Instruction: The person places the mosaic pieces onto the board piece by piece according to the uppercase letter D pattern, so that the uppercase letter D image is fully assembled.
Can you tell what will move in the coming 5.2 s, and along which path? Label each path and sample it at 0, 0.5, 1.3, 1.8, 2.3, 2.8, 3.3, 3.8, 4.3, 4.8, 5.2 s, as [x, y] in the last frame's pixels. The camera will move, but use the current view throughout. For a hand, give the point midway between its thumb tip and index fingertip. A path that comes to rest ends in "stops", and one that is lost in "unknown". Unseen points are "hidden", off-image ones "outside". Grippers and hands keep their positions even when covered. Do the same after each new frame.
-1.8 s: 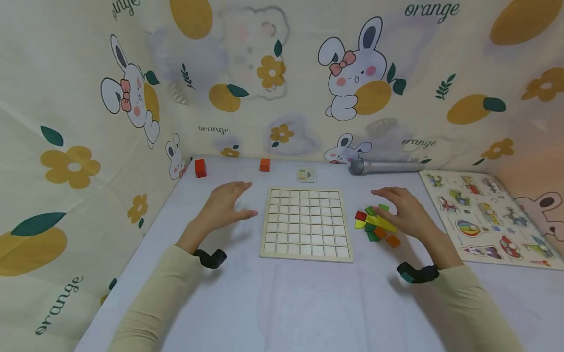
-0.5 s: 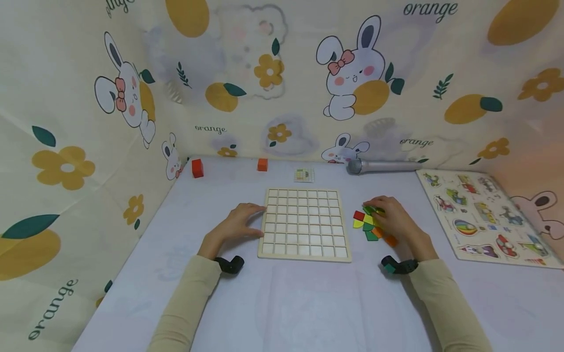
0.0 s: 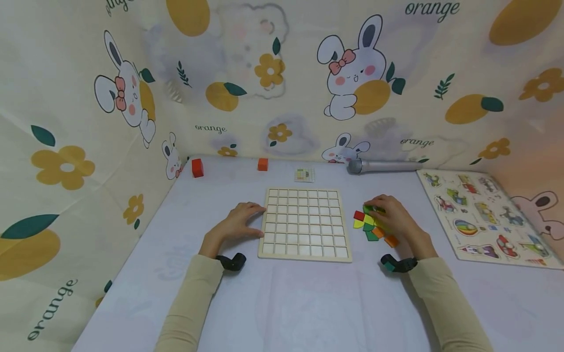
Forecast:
light green square tile: [368, 208] [339, 202] [289, 203] [282, 200] stops
right hand: [371, 209] [344, 201] [295, 201] [288, 201] [288, 201] [297, 196] [329, 198] [368, 198] [383, 201] [383, 203] [378, 202]

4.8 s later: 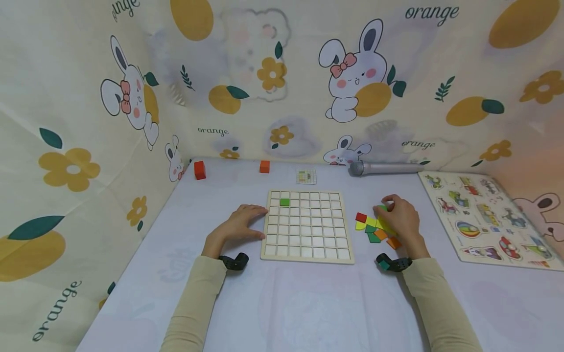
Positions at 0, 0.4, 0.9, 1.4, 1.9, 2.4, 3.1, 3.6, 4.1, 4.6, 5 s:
light green square tile: [382, 207] [378, 205] [346, 203] [309, 202] [296, 203] stops
right hand: [385, 205] [379, 204] [349, 202] [311, 201] [299, 204] [299, 203] [299, 202] [317, 198] [355, 207] [373, 215] [373, 219]

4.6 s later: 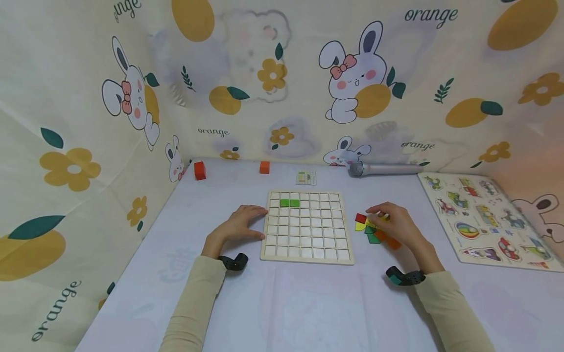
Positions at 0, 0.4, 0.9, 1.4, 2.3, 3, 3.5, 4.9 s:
yellow mosaic tile: [371, 223] [370, 222] [369, 220] [349, 208] [306, 205] stops
right hand: [373, 216] [373, 220] [373, 219] [353, 207] [310, 204] [310, 204] [319, 202] [372, 230]

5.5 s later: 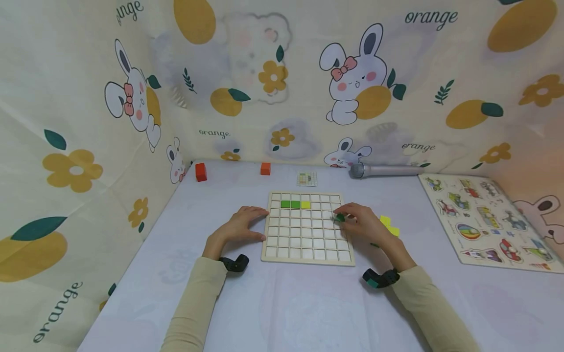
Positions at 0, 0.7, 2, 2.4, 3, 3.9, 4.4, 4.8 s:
dark green quarter-circle tile: [339, 217] [320, 213] stops
red square tile: [362, 219] [362, 219] [362, 219] [362, 219] [363, 216] [322, 223] [317, 222] [317, 223]
right hand: [344, 218] [325, 212] [338, 213] [362, 216] [364, 217] [326, 224] stops

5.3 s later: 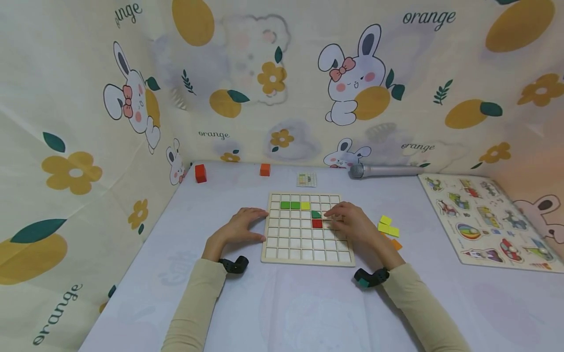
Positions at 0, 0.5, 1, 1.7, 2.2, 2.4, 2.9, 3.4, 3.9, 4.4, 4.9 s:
dark green quarter-circle tile: [375, 241] [375, 241] [375, 241] [371, 238] [333, 232] [321, 232] stops
right hand: [333, 220] [364, 223] [376, 238] [374, 240] [340, 231] [328, 232] [325, 238] [323, 235] [326, 231] [357, 224] [363, 229]

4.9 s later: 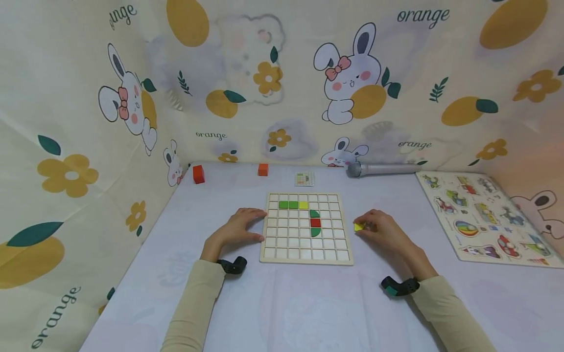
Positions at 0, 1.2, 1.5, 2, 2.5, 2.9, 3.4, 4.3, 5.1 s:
yellow quarter-circle tile: [358, 227] [306, 241] [305, 242] [304, 243] [304, 242] [304, 242] [304, 242] [304, 242] hidden
orange square tile: [380, 236] [380, 236] [380, 236] [380, 236] [380, 236] [379, 236] [379, 236] [372, 236] [304, 242]
right hand: [361, 228] [309, 245] [311, 244] [310, 243] [337, 235] [364, 232] [384, 238] [375, 236] [309, 244]

